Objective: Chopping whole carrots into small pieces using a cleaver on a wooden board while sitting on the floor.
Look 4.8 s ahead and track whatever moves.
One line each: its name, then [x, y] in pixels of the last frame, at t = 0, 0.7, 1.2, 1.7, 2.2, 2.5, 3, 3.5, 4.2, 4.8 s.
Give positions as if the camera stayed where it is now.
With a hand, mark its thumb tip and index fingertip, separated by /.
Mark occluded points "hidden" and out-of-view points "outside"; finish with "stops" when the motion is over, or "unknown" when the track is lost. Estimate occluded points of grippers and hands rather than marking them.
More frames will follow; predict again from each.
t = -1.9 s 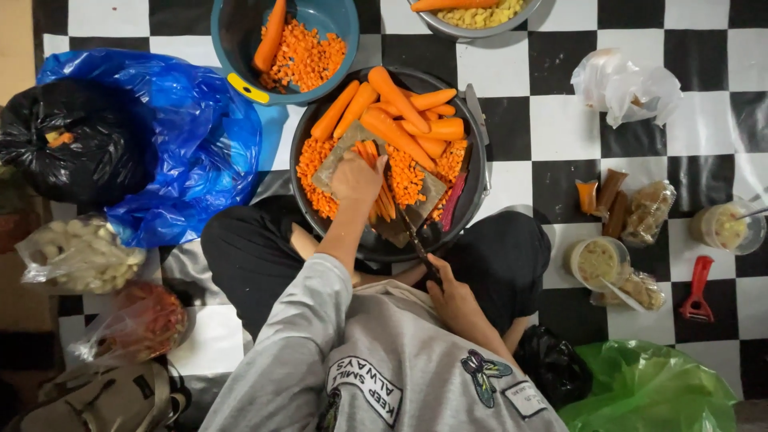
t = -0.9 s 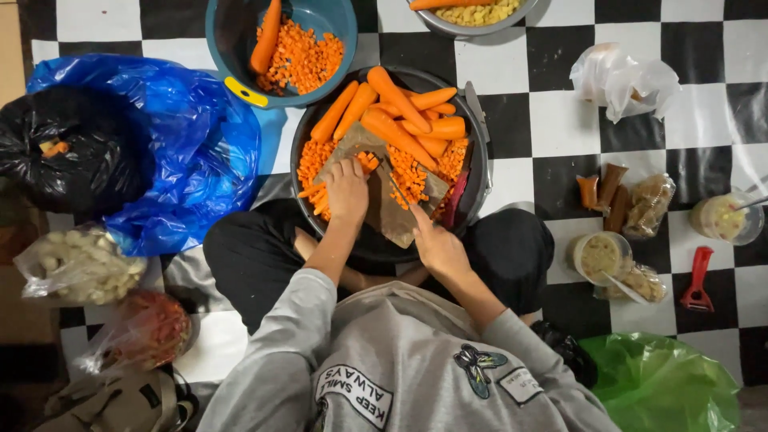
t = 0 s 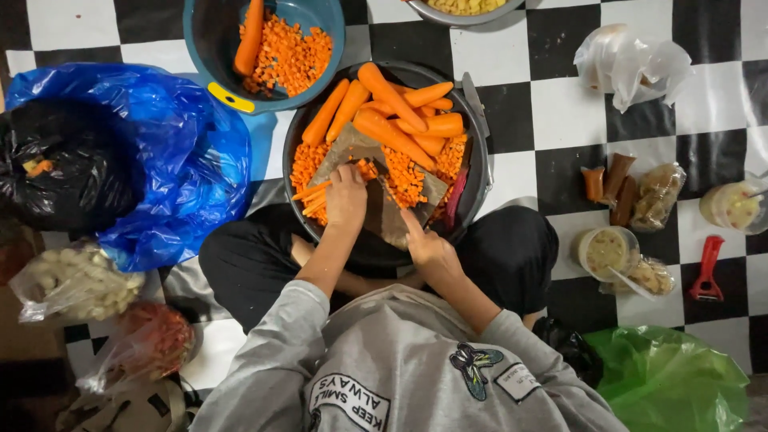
metal cleaver: [389, 190] [386, 186] [385, 189] [382, 182] [383, 193] [380, 187] [384, 190] [374, 185] [372, 188] [376, 192]
right hand: [412, 238]/[407, 207] [416, 229]/[400, 204] [412, 242]/[405, 212] [408, 233]/[398, 196] [407, 240]/[402, 212] [404, 232]/[400, 204] [412, 241]/[404, 217] [395, 229]/[392, 200] [400, 241]/[395, 208] [407, 243]/[403, 215]

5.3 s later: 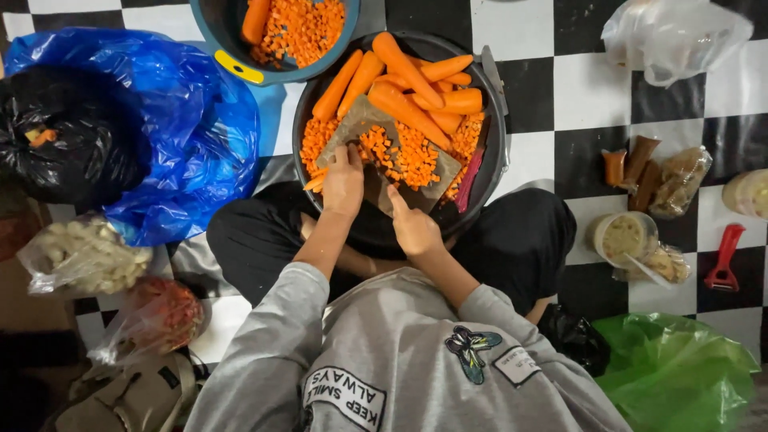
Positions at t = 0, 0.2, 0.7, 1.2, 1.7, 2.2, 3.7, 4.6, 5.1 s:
left hand: [354, 160]/[351, 144] [353, 160]/[348, 143] [349, 162]/[348, 143] [347, 166]/[348, 147] [345, 163]/[346, 146] [345, 162]/[343, 148] [349, 166]/[350, 155] stops
right hand: [397, 217]/[394, 187] [397, 222]/[402, 197] [402, 225]/[396, 191] [407, 238]/[403, 205] [400, 218]/[395, 187] [399, 227]/[392, 195] [416, 223]/[407, 193] stops

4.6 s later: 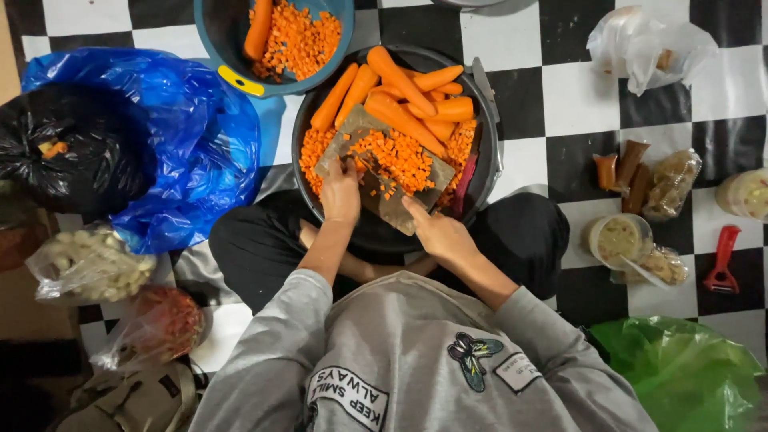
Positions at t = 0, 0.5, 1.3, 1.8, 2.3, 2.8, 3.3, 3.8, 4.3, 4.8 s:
right hand: [421, 227]/[407, 197] [420, 226]/[407, 195] [419, 233]/[407, 205] [408, 222]/[395, 194] [406, 227]/[392, 200] [424, 222]/[413, 193] [417, 221]/[406, 195] [421, 228]/[407, 199] [420, 231]/[407, 203] [404, 223]/[394, 197]

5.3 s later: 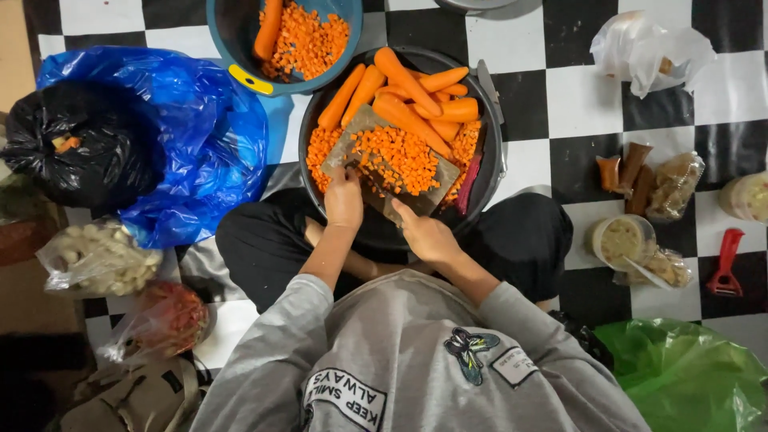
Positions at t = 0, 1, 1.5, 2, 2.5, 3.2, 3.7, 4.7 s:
metal cleaver: [374, 186] [377, 189] [372, 188] [369, 189] [368, 196] [368, 196] [423, 222] [458, 170]
bunch of carrot sticks: [356, 175] [357, 174] [357, 179] [355, 180] [356, 185] [359, 195] hidden hidden
left hand: [353, 178]/[349, 170] [346, 183]/[344, 172] [345, 183]/[347, 181] [347, 182]/[347, 183] [347, 186]/[351, 187] [345, 182]/[347, 192] [387, 205]/[400, 186] [347, 143]/[346, 130]
right hand: [408, 228]/[397, 202] [413, 234]/[403, 208] [410, 231]/[398, 204] [399, 229]/[388, 200] [400, 236]/[389, 210] [397, 234]/[389, 209] [456, 254]/[462, 228] [441, 209]/[450, 198]

